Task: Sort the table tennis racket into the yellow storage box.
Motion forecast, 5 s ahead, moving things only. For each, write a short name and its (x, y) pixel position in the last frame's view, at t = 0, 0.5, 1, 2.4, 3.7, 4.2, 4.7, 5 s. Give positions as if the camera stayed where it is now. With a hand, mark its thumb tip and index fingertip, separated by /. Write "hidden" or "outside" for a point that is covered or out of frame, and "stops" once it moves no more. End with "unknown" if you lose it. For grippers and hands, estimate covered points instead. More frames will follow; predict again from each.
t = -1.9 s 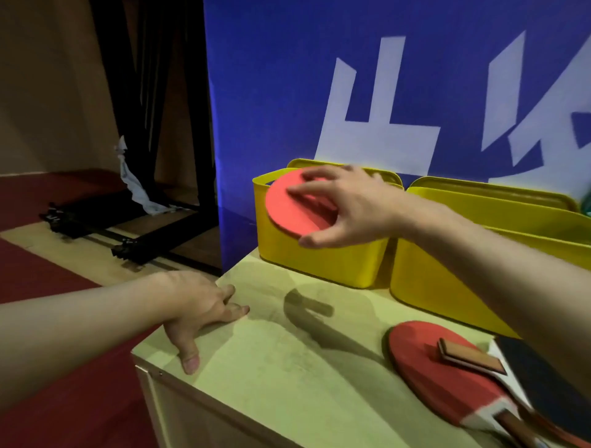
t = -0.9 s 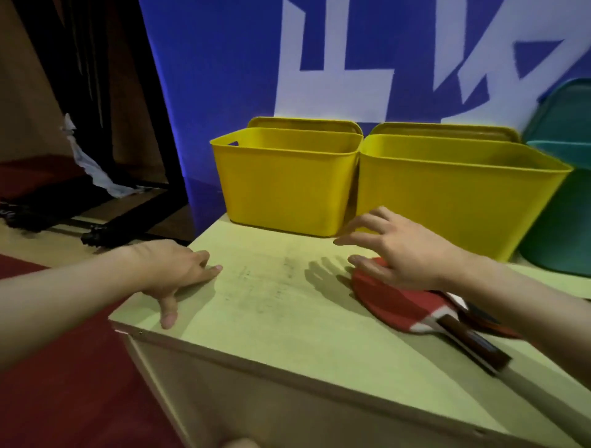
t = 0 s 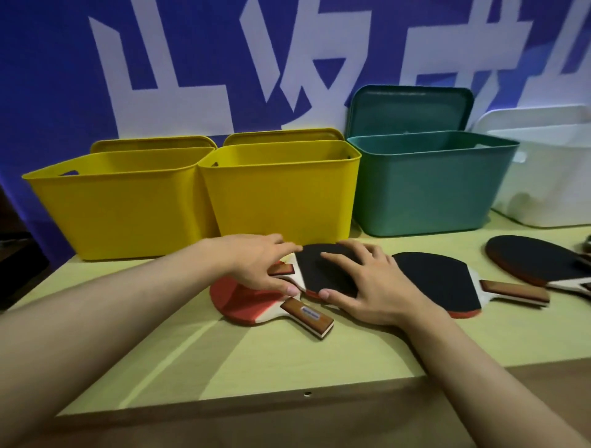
black-faced table tennis racket: (325, 270) (284, 249) (164, 187) hidden hidden hidden hidden hidden
red-faced table tennis racket: (249, 299) (249, 299) (248, 290) (141, 219) hidden hidden hidden hidden
black-faced table tennis racket: (442, 283) (442, 283) (442, 283) (442, 283) (442, 283) (442, 283) (436, 283) (428, 280)
left hand: (298, 292)/(304, 244) (225, 252)/(273, 216) (92, 186)/(135, 127) (30, 383)/(76, 295) (274, 310)/(295, 250) (462, 306)/(448, 244) (467, 323)/(455, 257) (467, 320)/(451, 246)
right hand: (322, 291)/(321, 249) (313, 299)/(313, 240) (237, 340)/(244, 257) (119, 268)/(128, 203) (451, 290)/(431, 237) (570, 292)/(554, 245) (510, 274)/(497, 233) (507, 273)/(498, 218)

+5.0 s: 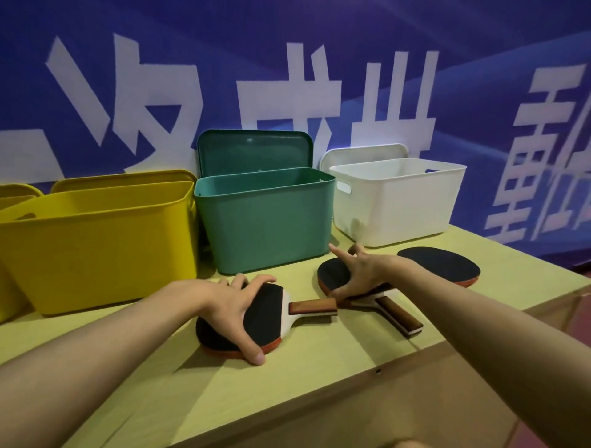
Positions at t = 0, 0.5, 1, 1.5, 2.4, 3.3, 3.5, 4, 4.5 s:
black-faced table tennis racket: (248, 318) (119, 309) outside outside hidden hidden hidden hidden hidden
black-faced table tennis racket: (350, 278) (293, 263) (56, 274) outside hidden hidden hidden hidden hidden
black-faced table tennis racket: (438, 265) (438, 265) (438, 265) (438, 265) (438, 265) (438, 265) (421, 267) (380, 273) (137, 254)
left hand: (266, 357)/(276, 279) (112, 371)/(155, 255) outside outside outside (349, 285)/(363, 242) (375, 289)/(378, 249) (348, 298)/(356, 262) (5, 293)/(46, 213)
right hand: (327, 297)/(327, 245) (281, 286)/(278, 232) (70, 325)/(45, 242) outside outside (434, 293)/(423, 249) (422, 289)/(416, 246) (379, 305)/(384, 250) (127, 302)/(128, 244)

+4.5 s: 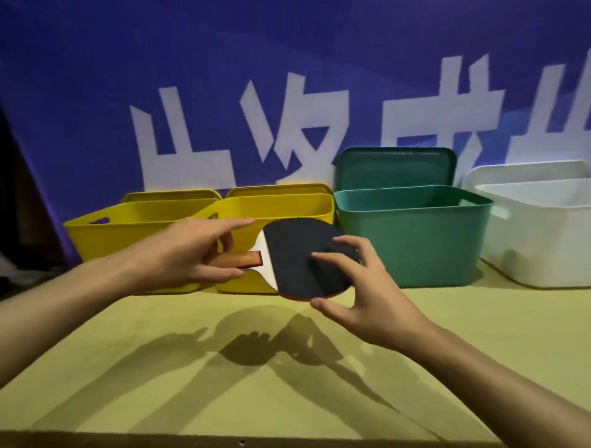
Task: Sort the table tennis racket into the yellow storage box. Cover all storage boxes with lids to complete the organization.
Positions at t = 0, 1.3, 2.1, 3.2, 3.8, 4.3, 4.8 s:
black-faced table tennis racket: (306, 259) (172, 233) stops
yellow storage box lid: (171, 195) (171, 195) (171, 195) (172, 196) (158, 165) (152, 155) (131, 168)
left hand: (239, 277)/(259, 220) (76, 144)/(97, 143) (92, 173)/(98, 169) (134, 205)/(145, 191) (118, 170)/(131, 148) (112, 157)/(130, 137) (84, 180)/(99, 162)
right hand: (312, 301)/(313, 252) (169, 149)/(158, 140) (171, 190)/(181, 184) (178, 198)/(188, 190) (157, 158)/(181, 159) (150, 152)/(167, 139) (143, 182)/(153, 171)

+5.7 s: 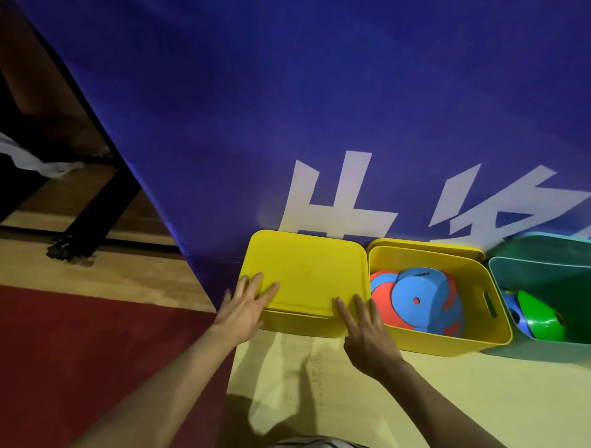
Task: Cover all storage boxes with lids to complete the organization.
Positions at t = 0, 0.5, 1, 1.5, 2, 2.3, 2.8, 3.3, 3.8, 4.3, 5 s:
left hand: (260, 320)/(276, 280) (256, 313)/(272, 283) (253, 296)/(253, 270) (253, 303)/(246, 276) (246, 311)/(257, 247) (245, 310)/(260, 244) (251, 299)/(260, 242) (257, 307)/(261, 238) (256, 304)/(263, 238) (267, 273)/(256, 230) (271, 307)/(278, 245)
right hand: (349, 336)/(342, 296) (345, 342)/(340, 301) (343, 339)/(337, 300) (338, 341)/(333, 304) (331, 296)/(341, 247) (333, 300)/(337, 248) (332, 299)/(334, 249) (333, 309)/(335, 249) (334, 310)/(331, 251) (330, 307)/(335, 260) (327, 324)/(335, 269)

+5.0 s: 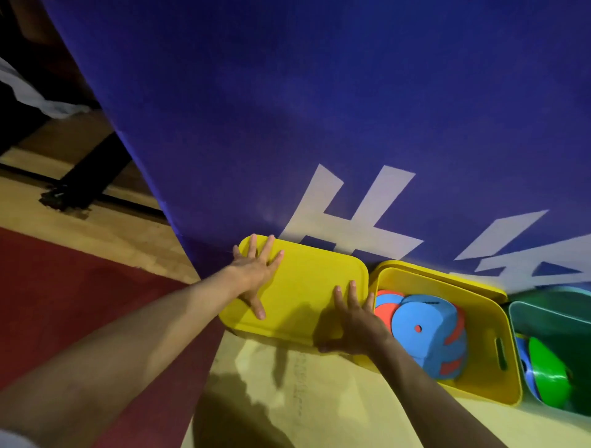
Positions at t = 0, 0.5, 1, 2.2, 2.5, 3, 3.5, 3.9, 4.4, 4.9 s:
yellow storage box lid: (440, 277) (440, 277) (440, 277) (471, 286) (485, 314) (468, 340) (458, 340) (455, 339) (453, 335) (450, 328)
left hand: (261, 320)/(280, 249) (315, 318)/(324, 257) (414, 314)/(413, 257) (425, 283)/(431, 268) (442, 308)/(446, 294) (427, 376)/(432, 351) (397, 379)/(427, 344) (397, 376)/(420, 330) (384, 364)/(416, 326) (381, 353)/(411, 320)
right hand: (319, 349)/(339, 286) (366, 325)/(382, 298) (486, 317)/(490, 288) (542, 326)/(515, 289) (550, 355)/(524, 325) (518, 418)/(493, 391) (501, 443)/(487, 401) (491, 401)/(495, 349) (491, 403)/(490, 346) (488, 397)/(488, 346)

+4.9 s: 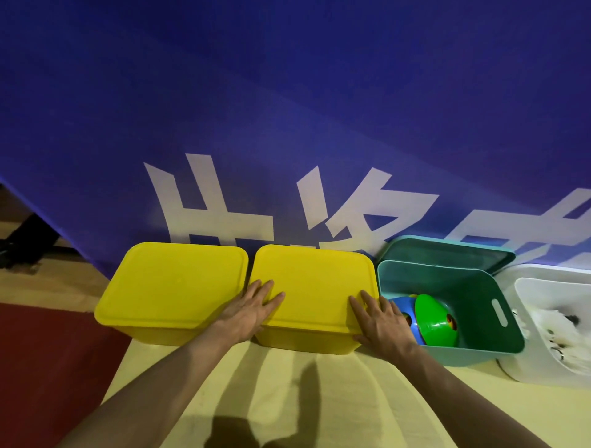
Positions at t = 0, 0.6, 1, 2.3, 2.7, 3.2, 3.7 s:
left hand: (258, 324)/(282, 289) (252, 325)/(281, 291) (263, 333)/(283, 285) (258, 336)/(288, 286) (256, 323)/(281, 261) (254, 309)/(279, 251) (339, 302)/(350, 246)
right hand: (354, 345)/(355, 300) (375, 372)/(371, 321) (347, 340)/(352, 294) (343, 341)/(338, 293) (361, 327)/(345, 267) (355, 324)/(345, 261) (401, 277)/(393, 258)

